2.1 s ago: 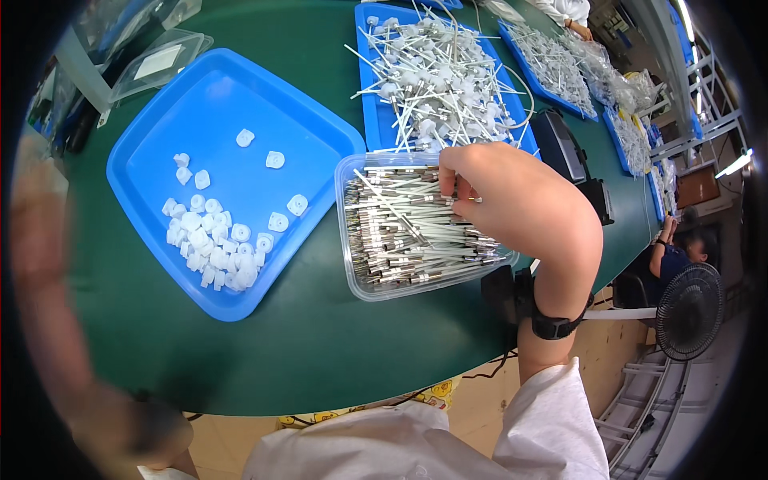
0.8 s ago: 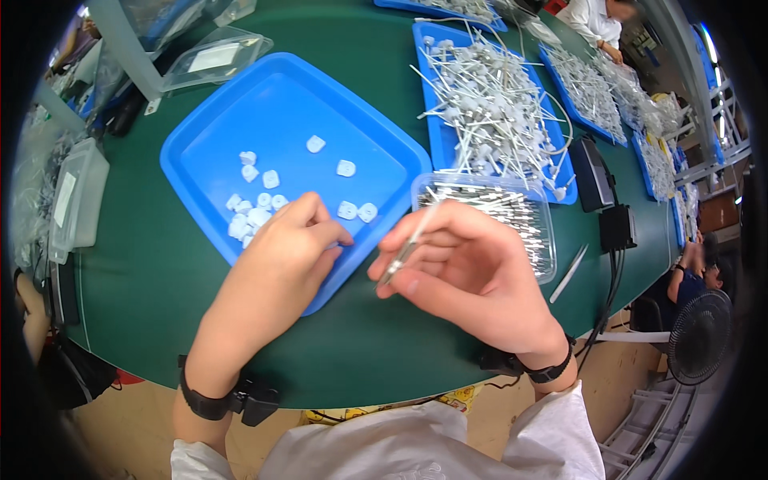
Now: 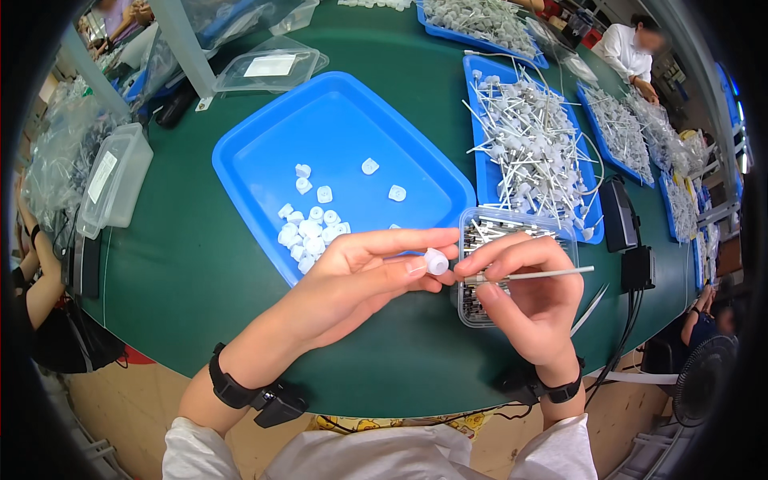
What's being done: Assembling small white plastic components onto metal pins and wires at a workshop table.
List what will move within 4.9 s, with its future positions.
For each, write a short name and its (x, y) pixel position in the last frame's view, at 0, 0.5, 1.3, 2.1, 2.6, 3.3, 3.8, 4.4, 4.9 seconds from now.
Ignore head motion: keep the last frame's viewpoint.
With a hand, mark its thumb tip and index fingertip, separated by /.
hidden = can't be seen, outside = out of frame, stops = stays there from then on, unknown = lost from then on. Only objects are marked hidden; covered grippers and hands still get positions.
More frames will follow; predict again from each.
white-sleeved wire with metal pin end: (523, 276) (524, 321) (523, 341) (521, 344) (522, 349) (523, 349) (520, 350) (524, 323) (525, 333)
small white plastic cap: (436, 262) (446, 277) (453, 293) (452, 303) (451, 302) (455, 312) (455, 317) (458, 309) (461, 325)
left hand: (420, 267)/(448, 238) (430, 275)/(456, 255) (432, 296)/(463, 268) (444, 316)/(459, 278) (441, 303)/(462, 276) (443, 323)/(461, 285) (443, 327)/(465, 292) (442, 330)/(464, 278) (445, 344)/(454, 301)
right hand: (482, 290)/(494, 271) (481, 311)/(486, 301) (479, 332)/(488, 312) (477, 333)/(484, 314) (482, 331)/(488, 322) (475, 335)/(489, 332) (474, 336)/(483, 332) (481, 330)/(496, 316) (485, 341)/(495, 319)

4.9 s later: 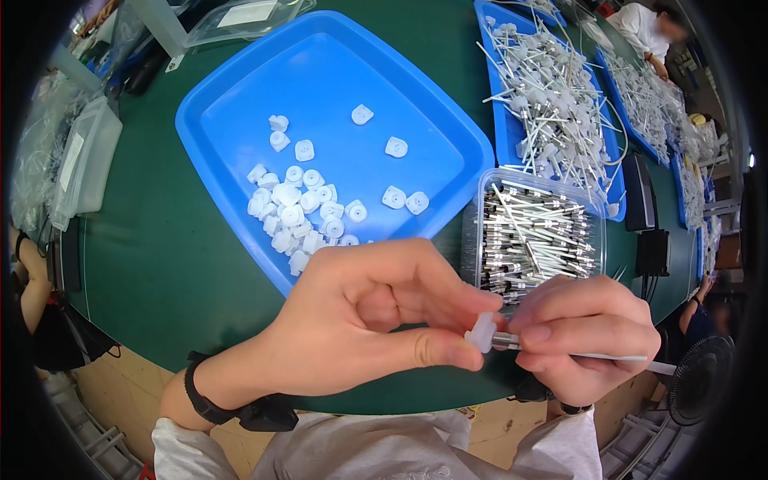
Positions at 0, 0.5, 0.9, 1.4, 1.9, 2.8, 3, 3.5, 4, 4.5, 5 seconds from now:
white-sleeved wire with metal pin end: (569, 353) (570, 349) (607, 276) (568, 288) (572, 287) (565, 281) (559, 288) (541, 296) (540, 302) (534, 309) (531, 305)
small white plastic cap: (482, 332) (487, 327) (567, 317) (522, 342) (559, 342) (543, 336) (515, 348) (498, 356) (499, 367) (484, 372) (486, 370)
left hand: (461, 359)/(477, 301) (468, 356)/(484, 294) (448, 316)/(470, 249) (460, 372)/(494, 333) (453, 387)/(506, 333) (461, 385)/(508, 339) (464, 382)/(486, 339) (449, 370)/(464, 351) (455, 392)/(461, 361) (461, 383)/(449, 369) (432, 378)/(454, 361)
right hand: (514, 358)/(532, 332) (518, 358)/(540, 329) (608, 287)/(584, 275) (567, 291)/(538, 292) (590, 271)/(554, 287) (575, 272)/(550, 286) (551, 292)/(535, 296) (529, 303)/(512, 303) (534, 314)/(512, 316) (521, 324)/(506, 324) (516, 317)/(498, 320)

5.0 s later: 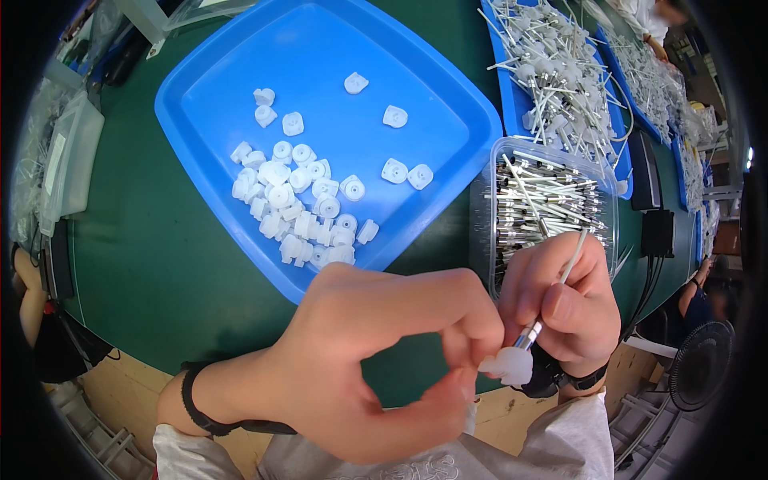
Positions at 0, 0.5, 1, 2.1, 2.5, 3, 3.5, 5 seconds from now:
white-sleeved wire with metal pin end: (557, 292) (602, 341) (597, 374) (579, 277) (577, 266) (569, 265) (564, 267) hidden
small white plastic cap: (509, 366) (511, 336) (513, 369) (522, 326) (530, 325) (518, 324) (509, 324) hidden
white-sleeved wire with metal pin end: (528, 197) (528, 197) (528, 197) (528, 197) (528, 197) (528, 197) (528, 197) (593, 224)
small white plastic cap: (352, 187) (352, 187) (352, 187) (352, 187) (352, 187) (352, 187) (352, 187) (458, 218)
left hand: (448, 377)/(472, 357) (483, 386)/(515, 290) (476, 396)/(507, 340) (472, 394)/(502, 291) (469, 360)/(496, 307) (457, 340)/(479, 312) (450, 329)/(476, 311) (445, 235)/(455, 189)
right hand: (541, 305)/(520, 309) (545, 378)/(577, 339) (544, 405)/(579, 361) (569, 283)/(544, 281) (580, 264)/(544, 279) (557, 271)/(536, 279) (551, 271)/(531, 275) (593, 234)/(590, 198)

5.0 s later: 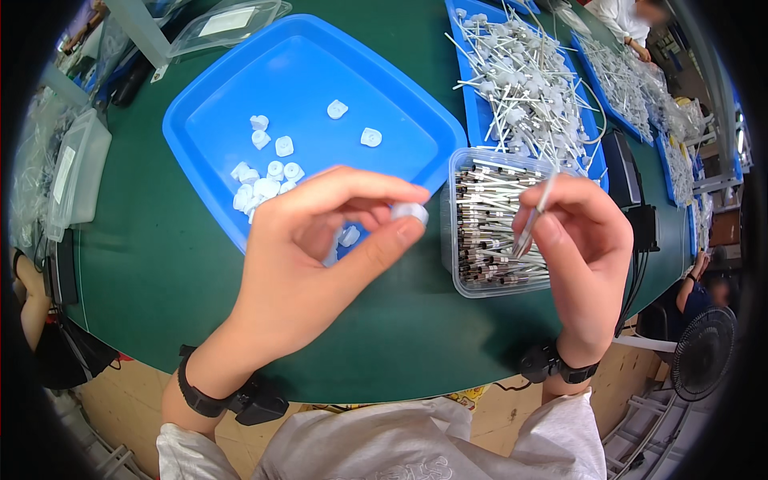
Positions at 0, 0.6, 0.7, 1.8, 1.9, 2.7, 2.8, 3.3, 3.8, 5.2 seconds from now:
white-sleeved wire with metal pin end: (536, 214) (581, 317) (579, 321) (565, 327) (561, 329) (546, 311) (542, 309) (519, 297) (507, 315) (516, 366)
small white plastic cap: (409, 215) (450, 275) (451, 277) (453, 289) (452, 291) (391, 264) (388, 274) (395, 299) (409, 338) (388, 309)
left hand: (404, 231)/(411, 194) (433, 284)/(450, 245) (433, 287)/(453, 246) (435, 310)/(475, 263) (436, 309)/(475, 267) (424, 292)/(440, 309) (436, 310)/(442, 314) (440, 345)/(436, 335) (435, 386)/(440, 378) (436, 396)/(432, 356)
right hand: (537, 223)/(533, 191) (531, 330)/(566, 299) (529, 336)/(567, 305) (508, 337)/(561, 322) (505, 333)/(559, 324) (506, 329)/(547, 314) (507, 331)/(543, 311) (499, 330)/(509, 302) (494, 354)/(493, 329) (489, 395)/(528, 379)

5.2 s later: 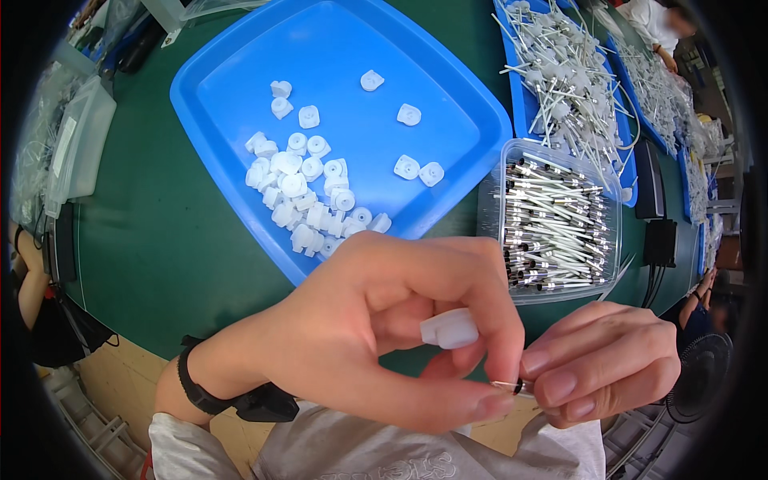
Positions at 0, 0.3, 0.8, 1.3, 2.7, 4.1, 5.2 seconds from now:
white-sleeved wire with metal pin end: (582, 396) (589, 386) (585, 356) (594, 343) (607, 373) (603, 374) (585, 359)
small white plastic cap: (450, 329) (450, 315) (441, 294) (472, 266) (514, 329) (511, 330) (500, 316)
left hand: (483, 419)/(490, 381) (490, 405)/(492, 364) (497, 373)/(486, 337) (477, 279)/(529, 247) (520, 313)/(523, 311) (517, 341)/(503, 310) (502, 344)/(489, 298)
right hand: (528, 414)/(573, 401) (533, 385)/(591, 390) (532, 343)/(590, 355) (553, 339)/(602, 349) (542, 358)/(603, 373) (537, 380)/(593, 378) (534, 354)/(568, 355)

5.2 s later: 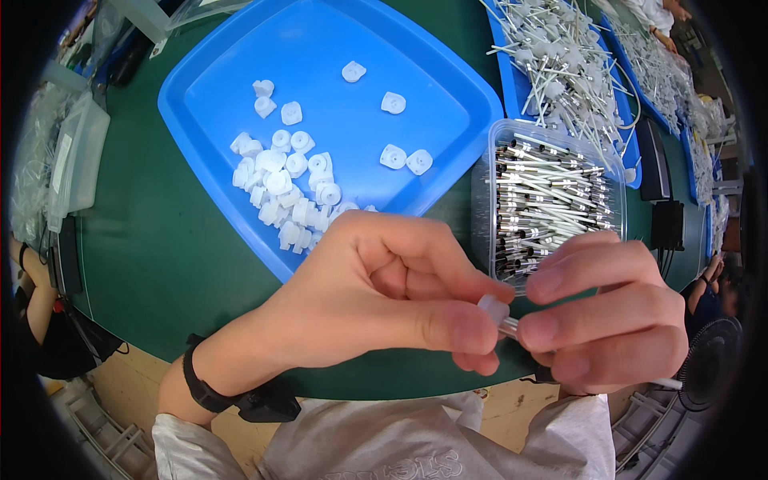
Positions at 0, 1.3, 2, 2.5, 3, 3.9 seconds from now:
white-sleeved wire with metal pin end: (588, 360) (551, 226) (549, 232) (564, 239) (578, 247) hidden
small white plastic cap: (492, 312) (509, 293) (509, 301) (522, 313) (498, 316) hidden
left hand: (490, 346)/(482, 293) (473, 321)/(499, 305) (474, 326)/(498, 325) (488, 330)/(508, 326) (503, 318)/(500, 328) (407, 199)/(404, 189)
right hand: (532, 353)/(569, 356) (560, 234)/(539, 219) (556, 244)/(539, 228) (566, 251)/(554, 226) (553, 284)/(571, 240) (607, 179)/(607, 112)

